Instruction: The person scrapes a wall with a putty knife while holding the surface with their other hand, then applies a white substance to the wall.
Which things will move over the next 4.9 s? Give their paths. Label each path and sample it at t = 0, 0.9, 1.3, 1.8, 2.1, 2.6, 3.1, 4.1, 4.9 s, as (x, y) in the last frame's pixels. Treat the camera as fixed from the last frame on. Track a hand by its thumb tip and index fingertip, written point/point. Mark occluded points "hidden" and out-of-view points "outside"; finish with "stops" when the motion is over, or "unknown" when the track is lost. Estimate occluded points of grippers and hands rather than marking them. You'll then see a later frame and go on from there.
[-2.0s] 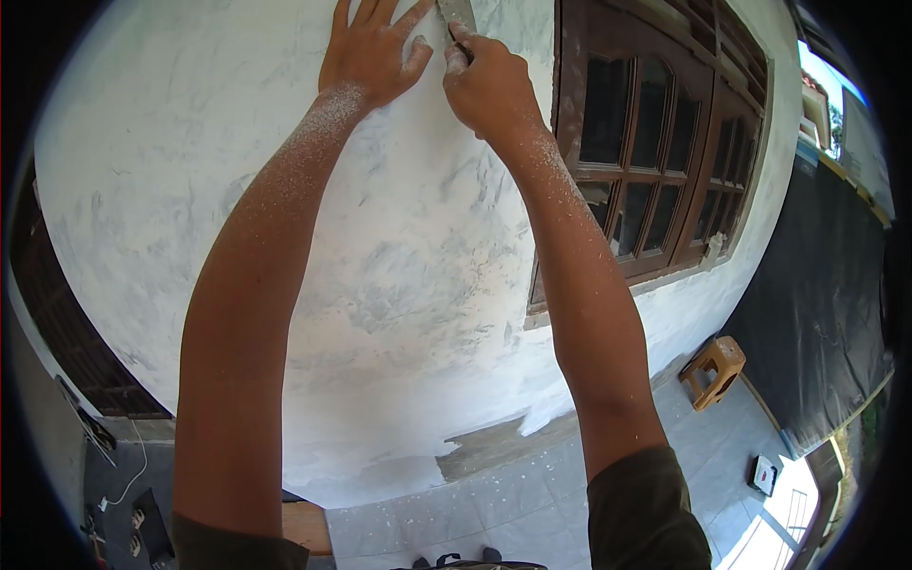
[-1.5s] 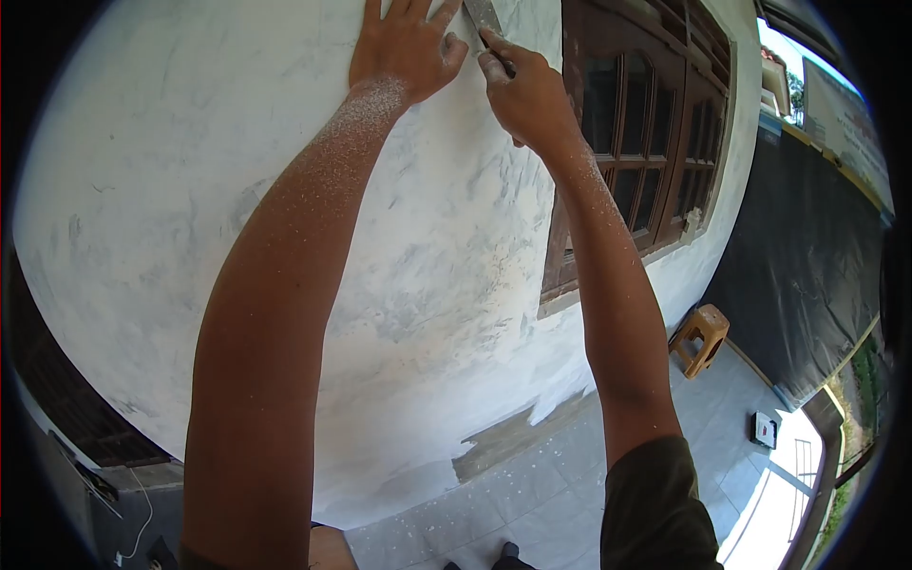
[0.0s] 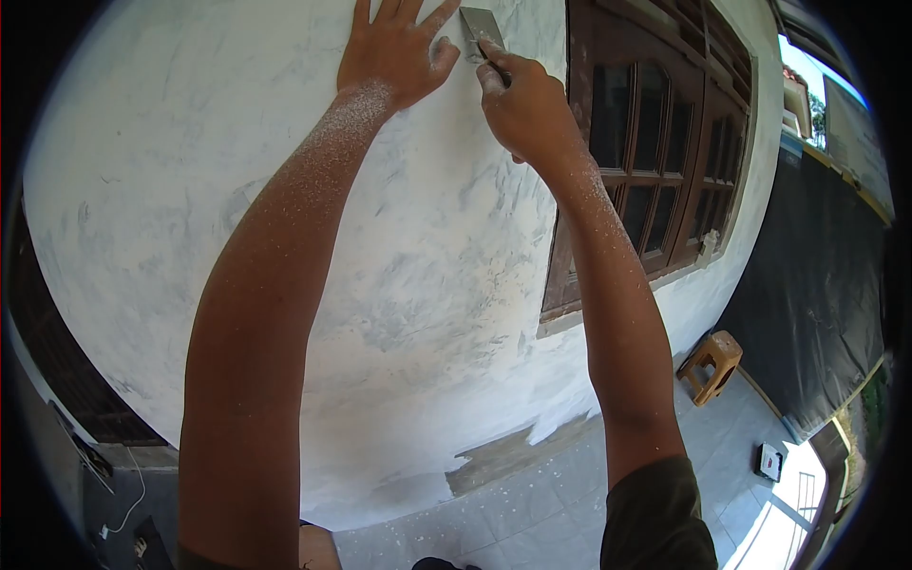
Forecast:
metal putty knife with black handle: (484, 44) (491, 25) (487, 20) (488, 31) (488, 18) (484, 43) (481, 15) (481, 9) outside
right hand: (483, 70)/(486, 42) (485, 52)/(489, 26) (484, 47)/(488, 22) (488, 57)/(491, 30) (484, 45)/(490, 19) (481, 74)/(484, 45) (477, 45)/(480, 19) (478, 38)/(484, 16) (479, 24)/(485, 4)

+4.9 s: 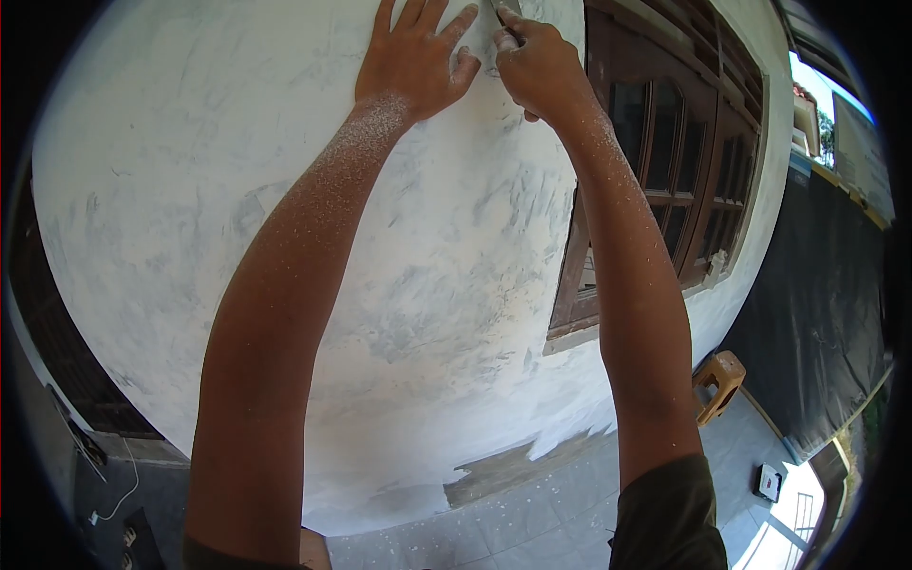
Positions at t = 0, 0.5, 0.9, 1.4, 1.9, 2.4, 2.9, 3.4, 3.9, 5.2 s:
metal putty knife with black handle: (503, 10) (506, 41) (507, 47) (508, 16) (515, 20) (521, 37) (523, 20) (525, 35) (520, 10) (507, 17)
right hand: (500, 37)/(506, 17) (501, 69)/(504, 40) (504, 78)/(507, 49) (505, 47)/(508, 24) (516, 49)/(519, 28) (521, 65)/(521, 39) (525, 50)/(525, 23) (524, 60)/(525, 32) (521, 37)/(521, 16) (507, 45)/(507, 24)

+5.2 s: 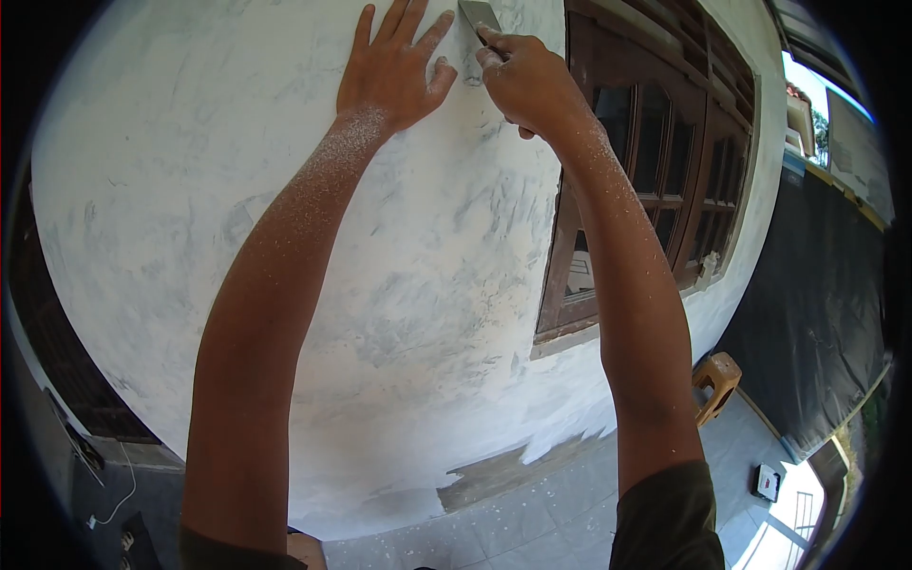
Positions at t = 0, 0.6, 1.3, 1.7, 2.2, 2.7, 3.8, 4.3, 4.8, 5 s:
metal putty knife with black handle: (483, 26) (495, 36) (487, 44) (489, 46) (488, 19) (478, 28) (495, 33) (495, 29) (474, 31) (477, 11)
left hand: (440, 61)/(438, 8) (440, 60)/(437, 9) (444, 60)/(441, 9) (448, 30)/outside (443, 30)/outside (465, 39)/(463, 47) (508, 57)/(491, 70) (517, 53)/(475, 63) (477, 70)/(442, 64) (474, 63)/(447, 48)
right hand: (482, 54)/(484, 33) (490, 51)/(491, 21) (487, 79)/(488, 48) (492, 65)/(486, 38) (488, 44)/(486, 25) (474, 51)/(464, 38) (507, 29)/outside stops

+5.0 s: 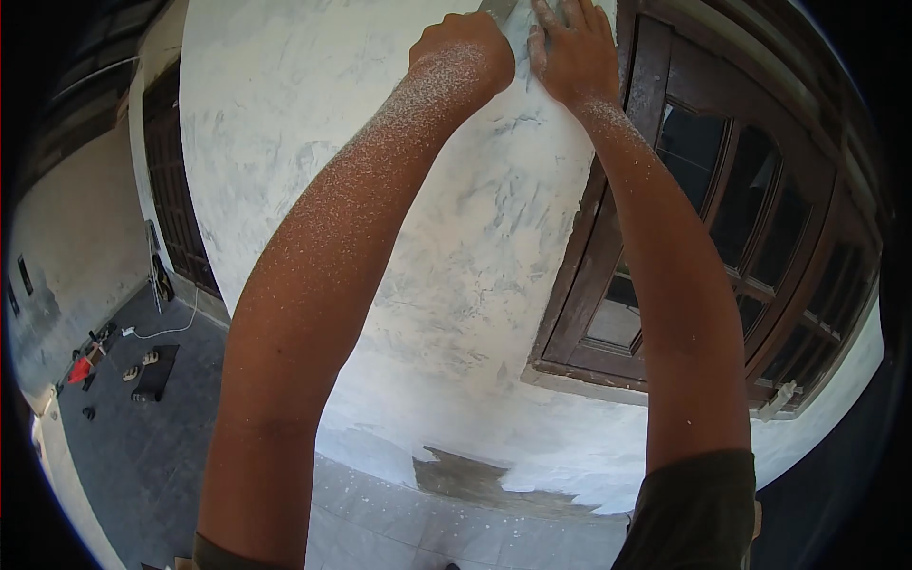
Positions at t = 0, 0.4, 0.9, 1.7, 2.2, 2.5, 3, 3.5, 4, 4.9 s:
left hand: (485, 59)/(470, 45) (485, 61)/(474, 44) (487, 53)/(468, 51) (506, 46)/(486, 31) (492, 22)/(470, 13) (519, 55)/(496, 38) (515, 46)/(493, 35) (497, 55)/(475, 44) (494, 58)/(473, 47) (501, 41)/(490, 30)

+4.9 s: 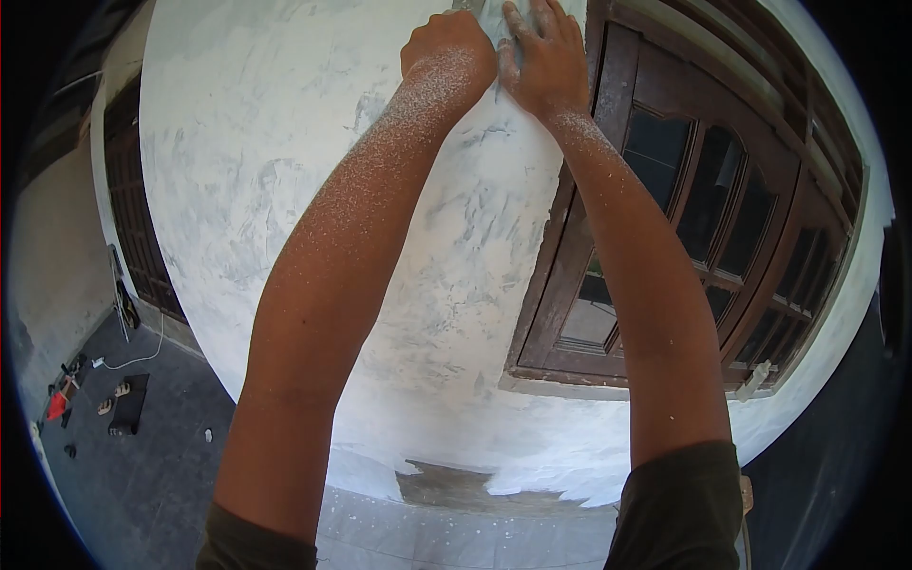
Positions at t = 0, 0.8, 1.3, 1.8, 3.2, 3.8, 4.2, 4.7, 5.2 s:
metal putty knife with black handle: (466, 7) (467, 6) (462, 22) (467, 27) (471, 7) (461, 33) (464, 30) (466, 15) (463, 4)
left hand: (470, 51)/(458, 40) (466, 49)/(452, 36) (464, 68)/(448, 56) (474, 73)/(448, 59) (473, 48)/(461, 34) (459, 74)/(439, 61) (460, 78)/(441, 61) (466, 63)/(445, 45) (463, 52)/(450, 40)

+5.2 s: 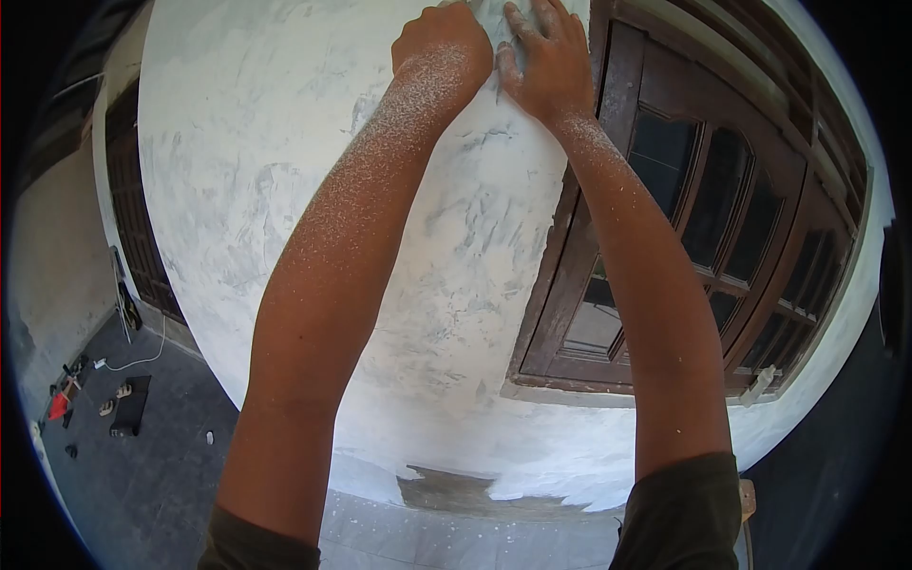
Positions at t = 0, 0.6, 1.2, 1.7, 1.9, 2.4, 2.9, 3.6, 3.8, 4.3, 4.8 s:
metal putty knife with black handle: (462, 1) (453, 37) (468, 17) (478, 12) (472, 42) (475, 31) (475, 16) (420, 29) (437, 10) (436, 2) outside
left hand: (463, 51)/(448, 40) (445, 91)/(434, 75) (476, 69)/(454, 54) (481, 59)/(458, 51) (471, 81)/(437, 67) (478, 72)/(447, 63) (475, 57)/(443, 48) (412, 51)/(384, 35) (411, 31)/(383, 37) (409, 16)/(384, 16) (408, 14)/(380, 12)
right hand: (510, 49)/(516, 7) (508, 47)/(516, 5) (509, 48)/(512, 6) (513, 47)/(514, 4) (523, 46)/(519, 7) (532, 47)/(526, 7) (530, 48)/(527, 7) (523, 46)/(523, 8) stops

